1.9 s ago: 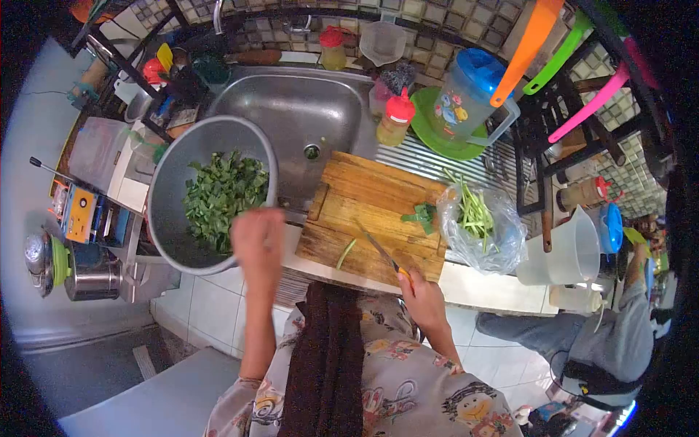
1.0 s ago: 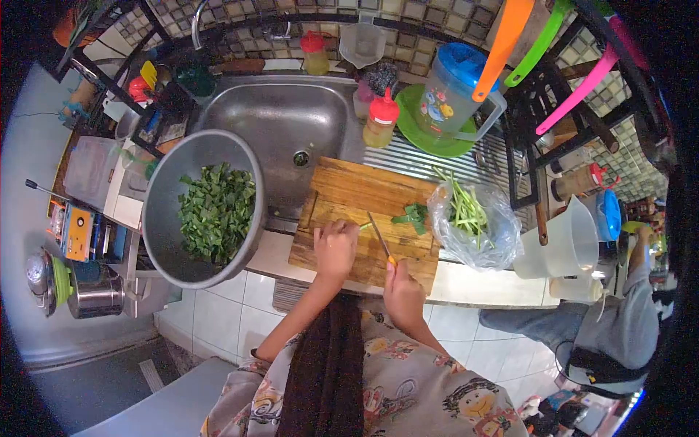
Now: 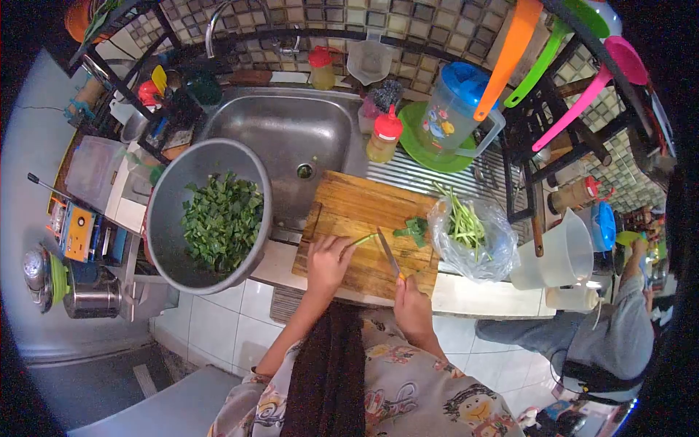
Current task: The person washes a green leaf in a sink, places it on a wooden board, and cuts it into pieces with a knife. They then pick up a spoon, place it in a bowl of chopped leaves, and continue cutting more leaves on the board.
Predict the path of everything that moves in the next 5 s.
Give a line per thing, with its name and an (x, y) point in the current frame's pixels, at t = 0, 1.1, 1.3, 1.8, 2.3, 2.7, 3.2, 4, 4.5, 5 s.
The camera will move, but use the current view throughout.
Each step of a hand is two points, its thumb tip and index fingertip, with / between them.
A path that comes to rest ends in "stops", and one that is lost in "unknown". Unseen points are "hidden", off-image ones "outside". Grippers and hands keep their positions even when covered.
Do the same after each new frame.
kitchen knife with orange handle: (391, 258) (372, 254) (382, 257) (363, 253) (386, 261) (410, 256) (408, 253) (436, 260) (397, 264) (386, 255)
short pale green stem: (359, 241) (359, 240) (355, 243) (356, 241) (359, 237) (377, 229) (281, 215) hidden hidden hidden
small green leaf piece: (401, 233) (401, 233) (401, 233) (401, 233) (401, 233) (401, 233) (401, 233) (410, 225) (382, 243) (383, 241)
left hand: (354, 247)/(350, 240) (351, 250)/(350, 249) (350, 250)/(348, 250) (352, 251)/(349, 248) (356, 247)/(355, 238) (373, 243)/(373, 235) (273, 227)/(274, 217) (400, 238)/(404, 228) (364, 258)/(371, 245) (369, 259)/(372, 246)
right hand: (397, 282)/(405, 285) (379, 275)/(389, 276) (388, 278)/(400, 279) (369, 268)/(380, 269) (395, 282)/(408, 284) (415, 278)/(423, 282) (413, 271)/(419, 275) (438, 280)/(443, 287) (403, 284)/(410, 287) (387, 275)/(398, 276)

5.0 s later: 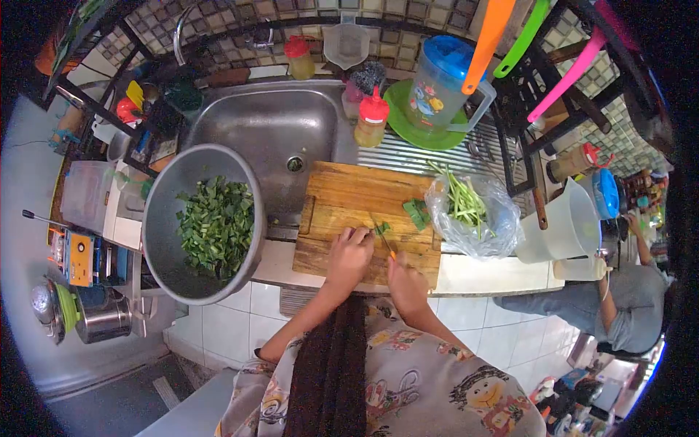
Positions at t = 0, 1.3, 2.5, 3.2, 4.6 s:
kitchen knife with orange handle: (386, 241) (423, 257) (410, 267) (420, 247) (421, 256)
small green leaf piece: (381, 228) (397, 238) hidden hidden hidden
long green leaf piece: (415, 216) (415, 216) (415, 216) (392, 236) (398, 235)
left hand: (368, 248)/(371, 234) (391, 252)/(393, 245) (351, 240)/(353, 227) (381, 252)/(380, 247) (384, 252)/(387, 243)
right hand: (389, 262)/(401, 262) (432, 282)/(436, 291) (425, 282)/(430, 288) (430, 273)/(435, 277) (433, 276)/(436, 283)

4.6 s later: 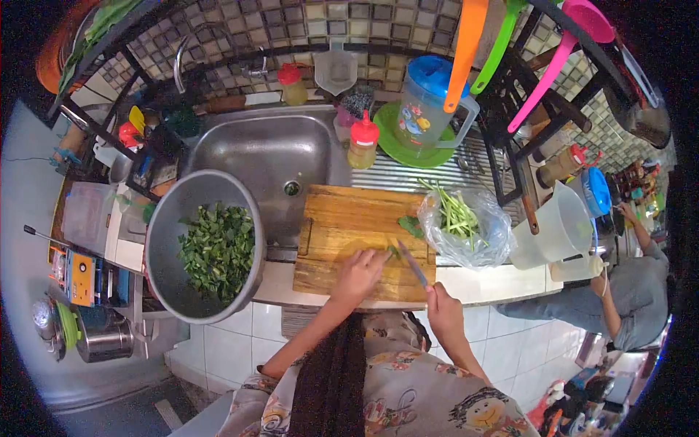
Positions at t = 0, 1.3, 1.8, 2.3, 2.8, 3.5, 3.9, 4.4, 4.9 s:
kitchen knife with orange handle: (416, 270) (390, 273) (389, 266) (391, 272) (388, 271) (387, 283) (415, 279) (426, 265) (396, 268)
broad green leaf piece: (411, 226) (370, 250) (369, 250) (368, 250) (370, 251) (369, 251) (371, 251) (229, 242) hidden
small dark green leaf scrap: hidden (412, 220) (412, 220) (412, 220) (412, 220) (412, 220) (412, 220) (412, 220) (380, 247)
left hand: (380, 268)/(383, 259) (304, 259)/(304, 249) (366, 276)/(365, 259) (367, 270)/(364, 256) (369, 267)/(365, 261) (362, 268)/(361, 264) (372, 256)/(372, 244) (230, 255)/(225, 243) (199, 258)/(198, 264)
right hand: (429, 288)/(432, 295) (404, 289)/(409, 286) (400, 281)/(408, 277) (402, 291)/(415, 290) (400, 290)/(411, 291) (398, 303)/(411, 302) (426, 299)/(430, 306) (431, 284)/(438, 289) (412, 286)/(419, 284)

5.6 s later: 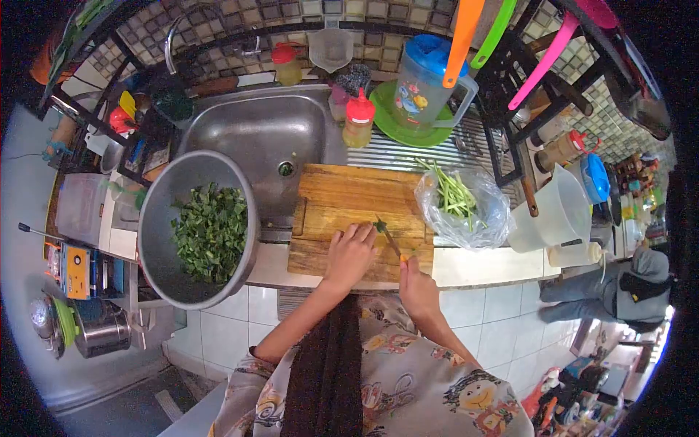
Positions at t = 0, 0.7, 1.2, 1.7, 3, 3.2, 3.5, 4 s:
kitchen knife with orange handle: (393, 244) (398, 255) (410, 270) (410, 265) (398, 222) (396, 209) (420, 153) hidden
small dark green leaf scrap: (379, 226) (381, 228) (385, 230) (247, 214) hidden hidden hidden hidden
left hand: (374, 251)/(373, 230) (370, 241)/(371, 228) (374, 234)/(377, 225) (241, 225)/(238, 224) unknown
right hand: (402, 266)/(410, 267) (405, 278)/(415, 276) (421, 291)/(430, 291) (425, 284)/(433, 285) (424, 247)/(420, 223) (424, 234)/(433, 237) (453, 190)/(460, 196) unknown

